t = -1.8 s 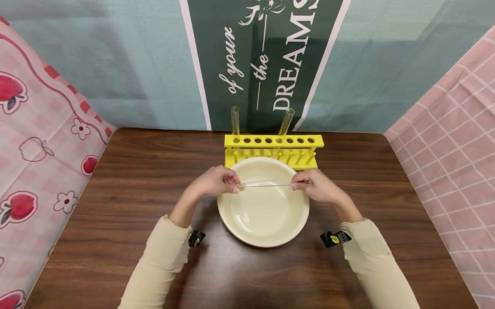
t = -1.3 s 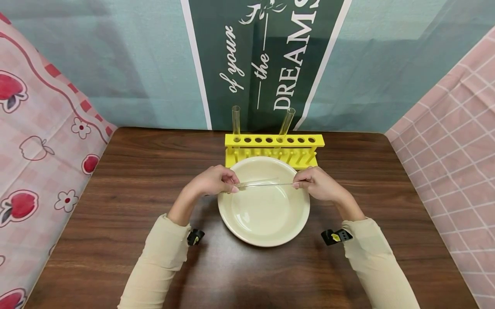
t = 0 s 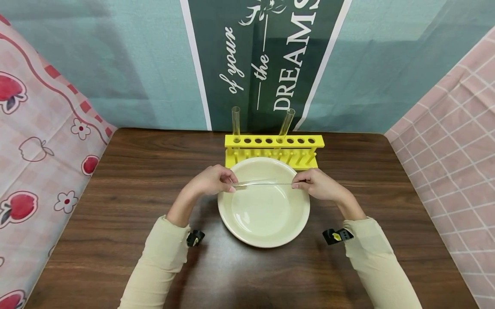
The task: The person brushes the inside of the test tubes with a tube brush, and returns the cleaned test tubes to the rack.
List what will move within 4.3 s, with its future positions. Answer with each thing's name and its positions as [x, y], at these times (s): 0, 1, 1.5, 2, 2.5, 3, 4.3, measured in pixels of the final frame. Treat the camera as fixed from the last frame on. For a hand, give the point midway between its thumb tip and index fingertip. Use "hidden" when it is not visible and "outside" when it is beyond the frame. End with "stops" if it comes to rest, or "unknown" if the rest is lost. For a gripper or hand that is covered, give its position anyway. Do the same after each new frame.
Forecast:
clear glass test tube: [234, 185] [234, 186] [233, 188] [233, 189] [232, 189] [229, 189] [205, 194]
wire-handled tube brush: [262, 184] [263, 184] [265, 186] [266, 187] [268, 186] [269, 186] [284, 184]
left hand: [239, 189] [239, 191] [236, 193] [234, 194] [234, 193] [231, 194] [205, 198]
right hand: [299, 189] [301, 190] [302, 190] [303, 191] [305, 191] [308, 191] [329, 189]

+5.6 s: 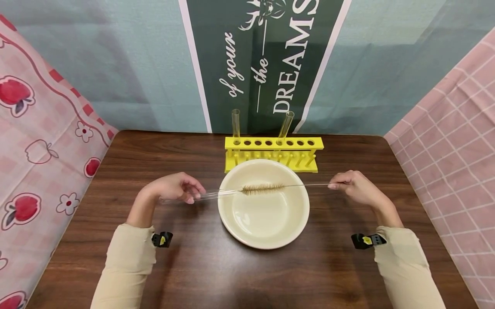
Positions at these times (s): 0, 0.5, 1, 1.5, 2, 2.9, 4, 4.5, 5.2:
clear glass test tube: [202, 197] [205, 194] [208, 192] [215, 188] [219, 187] [219, 189] [230, 186] [238, 184] [239, 186]
wire-handled tube brush: [292, 185] [293, 185] [292, 184] [287, 183] [285, 182] [280, 183] [269, 184] [263, 185] [259, 186]
left hand: [200, 200] [205, 198] [207, 196] [214, 193] [217, 193] [214, 192] [226, 188] [236, 187] [239, 189]
right hand: [337, 190] [337, 192] [334, 190] [329, 187] [327, 185] [322, 185] [306, 186] [300, 186] [298, 189]

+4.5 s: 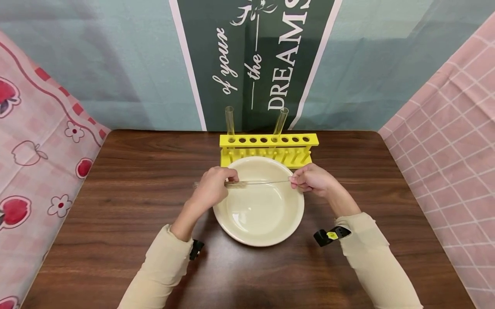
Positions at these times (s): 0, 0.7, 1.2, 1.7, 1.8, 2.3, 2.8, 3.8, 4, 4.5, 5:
clear glass test tube: [233, 183] [234, 184] [235, 185] [234, 187] [234, 187] [232, 187] [230, 188] [224, 191] [220, 192] [213, 192] [208, 195]
wire-handled tube brush: [258, 183] [254, 184] [255, 185] [255, 188] [255, 188] [256, 187] [257, 187] [263, 189] [266, 189] stops
left hand: [230, 185] [234, 187] [237, 190] [237, 193] [236, 193] [235, 194] [233, 194] [227, 195] [225, 196] [219, 197] [212, 199]
right hand: [296, 184] [293, 186] [294, 189] [294, 192] [294, 192] [295, 192] [297, 192] [301, 193] [303, 193] [309, 194] [313, 194]

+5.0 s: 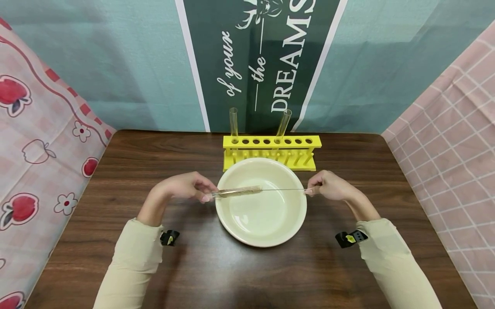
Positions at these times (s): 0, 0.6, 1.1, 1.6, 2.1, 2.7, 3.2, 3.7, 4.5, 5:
clear glass test tube: [212, 195] [199, 197] [196, 196] [196, 196] [194, 194] [197, 192] [198, 193] [200, 194] [210, 191] [214, 188]
wire-handled tube brush: [272, 190] [285, 189] [284, 188] [288, 188] [290, 187] [289, 189] [288, 190] [285, 192] [281, 187] [279, 183]
left hand: [215, 199] [199, 200] [197, 200] [196, 199] [193, 197] [196, 195] [197, 196] [202, 196] [208, 194] [211, 191]
right hand: [315, 195] [330, 195] [329, 193] [334, 193] [337, 194] [334, 195] [332, 196] [329, 197] [326, 192] [326, 187]

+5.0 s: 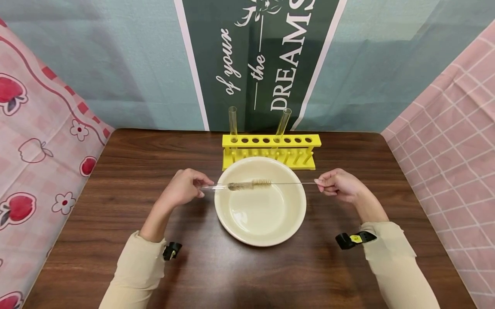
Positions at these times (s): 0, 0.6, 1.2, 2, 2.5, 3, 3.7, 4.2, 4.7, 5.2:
clear glass test tube: [213, 187] [218, 184] [223, 186] [233, 188] [234, 190] [234, 191] [233, 192] [231, 191] [230, 192] [227, 193]
wire-handled tube brush: [278, 183] [271, 181] [266, 186] [260, 188] [259, 189] [259, 190] [260, 191] [262, 191] [265, 191] [266, 191]
left hand: [210, 191] [215, 188] [223, 191] [240, 192] [240, 194] [239, 196] [237, 197] [235, 196] stops
right hand: [325, 186] [318, 184] [310, 187] [301, 191] [299, 192] [297, 193] [299, 194] [300, 194] [303, 193] [305, 193]

